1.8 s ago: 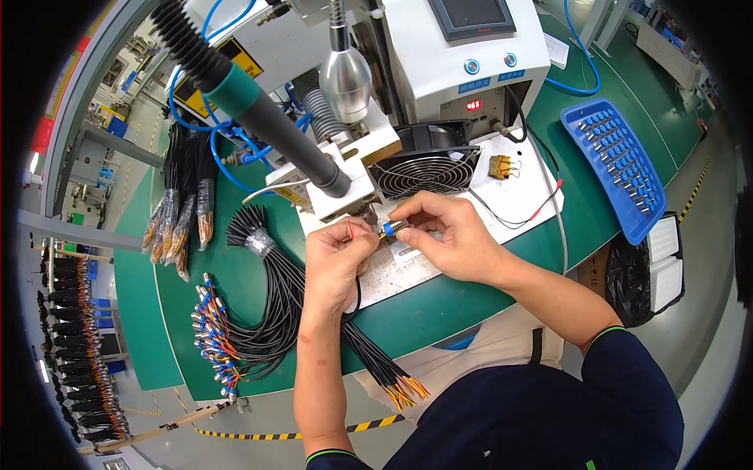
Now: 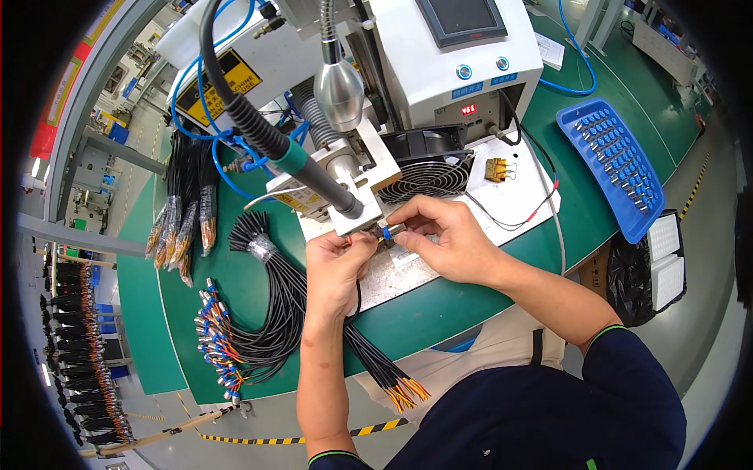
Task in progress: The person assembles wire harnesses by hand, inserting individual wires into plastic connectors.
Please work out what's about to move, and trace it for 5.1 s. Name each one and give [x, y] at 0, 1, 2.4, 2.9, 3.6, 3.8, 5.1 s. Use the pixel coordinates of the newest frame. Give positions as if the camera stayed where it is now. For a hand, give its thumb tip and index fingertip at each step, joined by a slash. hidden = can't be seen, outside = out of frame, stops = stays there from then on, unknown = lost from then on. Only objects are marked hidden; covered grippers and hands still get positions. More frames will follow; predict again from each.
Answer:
left hand: [370, 243]/[369, 245] [348, 237]/[369, 245] [368, 245]/[374, 240] unknown

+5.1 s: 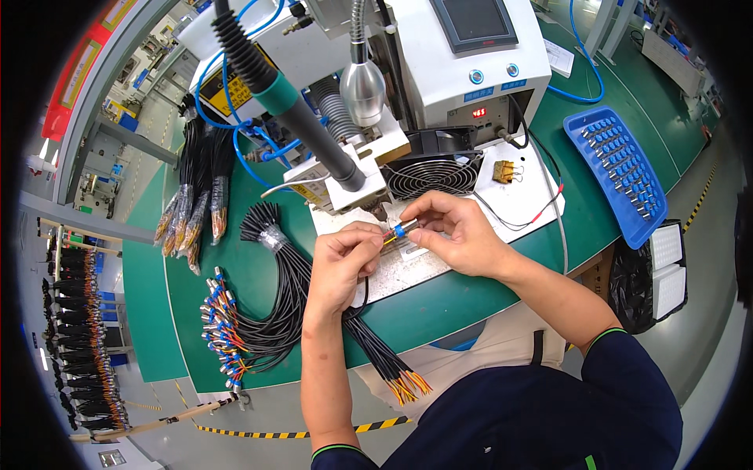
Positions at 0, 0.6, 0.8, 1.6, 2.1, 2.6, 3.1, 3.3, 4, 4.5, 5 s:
blue and silver connector: [404, 228] [283, 260] [183, 292] hidden hidden hidden hidden hidden hidden hidden hidden
black cable with coloured wire ends: [366, 290] [300, 318] [255, 325] hidden hidden hidden hidden hidden hidden hidden hidden
blue and silver connector: hidden hidden hidden hidden hidden hidden hidden hidden [640, 210] [583, 235] [452, 248]
black cable with coloured wire ends: hidden hidden hidden hidden hidden hidden [351, 351] [353, 330] [340, 314] [400, 309] [379, 295]
left hand: [376, 243]/[382, 241] [255, 278]/[273, 283] [190, 303]/[204, 297] [344, 323]/[340, 327] [369, 361]/[361, 365] [417, 398]/[409, 379] [407, 371]/[414, 356] [406, 348]/[408, 339] [398, 297]/[401, 294] [393, 285]/[400, 291] [354, 265]/[372, 271]
right hand: [409, 239]/[401, 220] [445, 298]/[425, 257] [472, 330]/[454, 295] [486, 375]/[472, 352] [481, 383]/[465, 362] [472, 395]/[454, 367] [586, 276]/[582, 251] [643, 229]/[642, 216] [642, 213]/[649, 215] [577, 247]/[575, 236] [447, 263]/[442, 250]

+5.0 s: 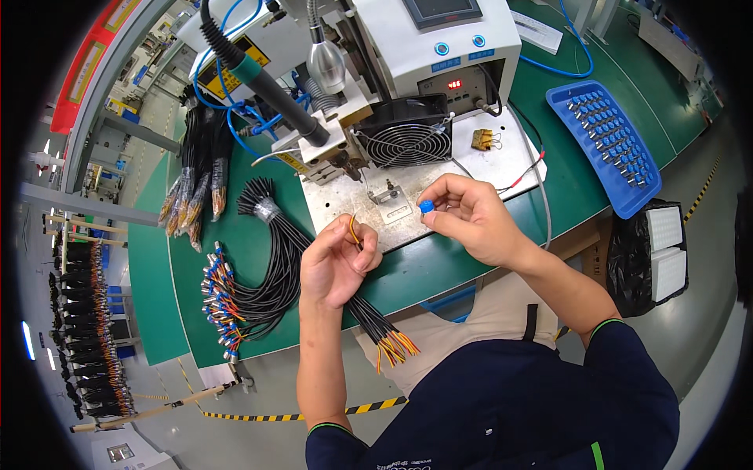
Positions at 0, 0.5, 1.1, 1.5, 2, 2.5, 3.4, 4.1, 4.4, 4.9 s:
blue and silver connector: [427, 207] [422, 211] [409, 208] [407, 197] [403, 193] [385, 185] stops
black cable with coloured wire ends: [359, 253] [366, 273] [364, 271] [359, 266] [362, 260] stops
left hand: [335, 224]/[351, 229] [342, 219]/[358, 227] [334, 216]/[341, 222] [336, 207]/[349, 209] [346, 197]/[353, 205] [353, 196]/[360, 206] [364, 203]/[367, 205] stops
right hand: [422, 221]/[418, 210] [417, 226]/[412, 212] [406, 220]/[398, 209] [410, 196]/[393, 198] [405, 190]/[394, 188] [386, 194]/[381, 180] stops

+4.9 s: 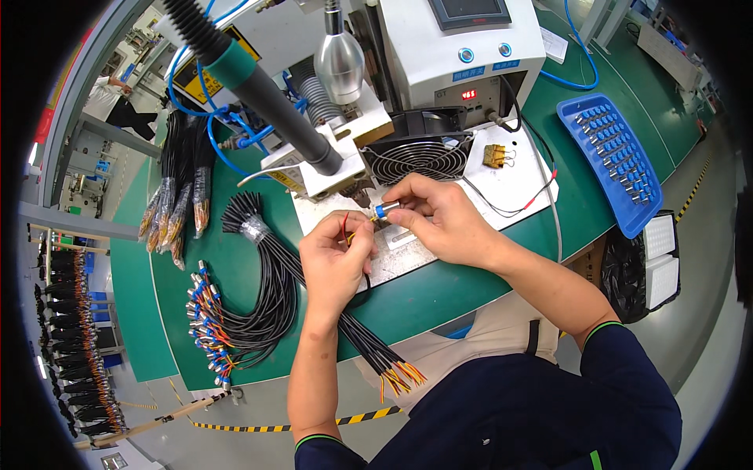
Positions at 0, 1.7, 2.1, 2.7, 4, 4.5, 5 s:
left hand: [367, 224]/[368, 226] [367, 226]/[369, 227] [367, 225]/[369, 226] [332, 217]/[348, 213] [358, 225]/[361, 223] [364, 224]/[367, 224] [365, 224]/[367, 223]

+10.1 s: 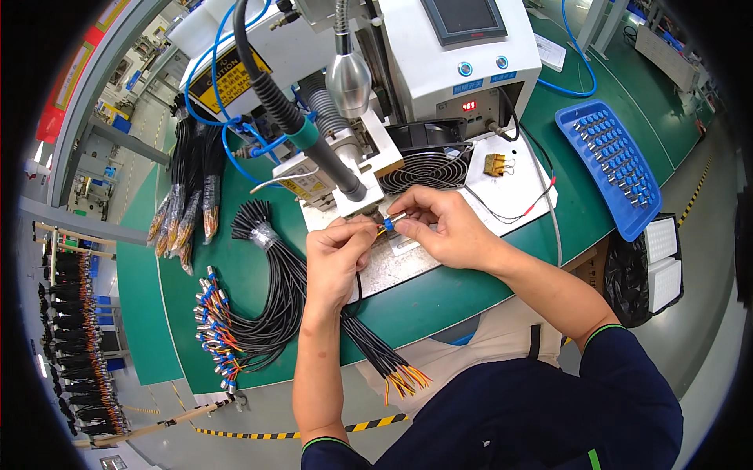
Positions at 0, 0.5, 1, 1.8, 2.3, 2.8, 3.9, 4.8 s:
blue and silver connector: [393, 222] [393, 221] [392, 221] [403, 242] hidden hidden hidden hidden
blue and silver connector: hidden hidden hidden hidden hidden hidden [631, 197] [444, 249]
black cable with coloured wire ends: hidden hidden hidden hidden hidden hidden [350, 320] [369, 288]

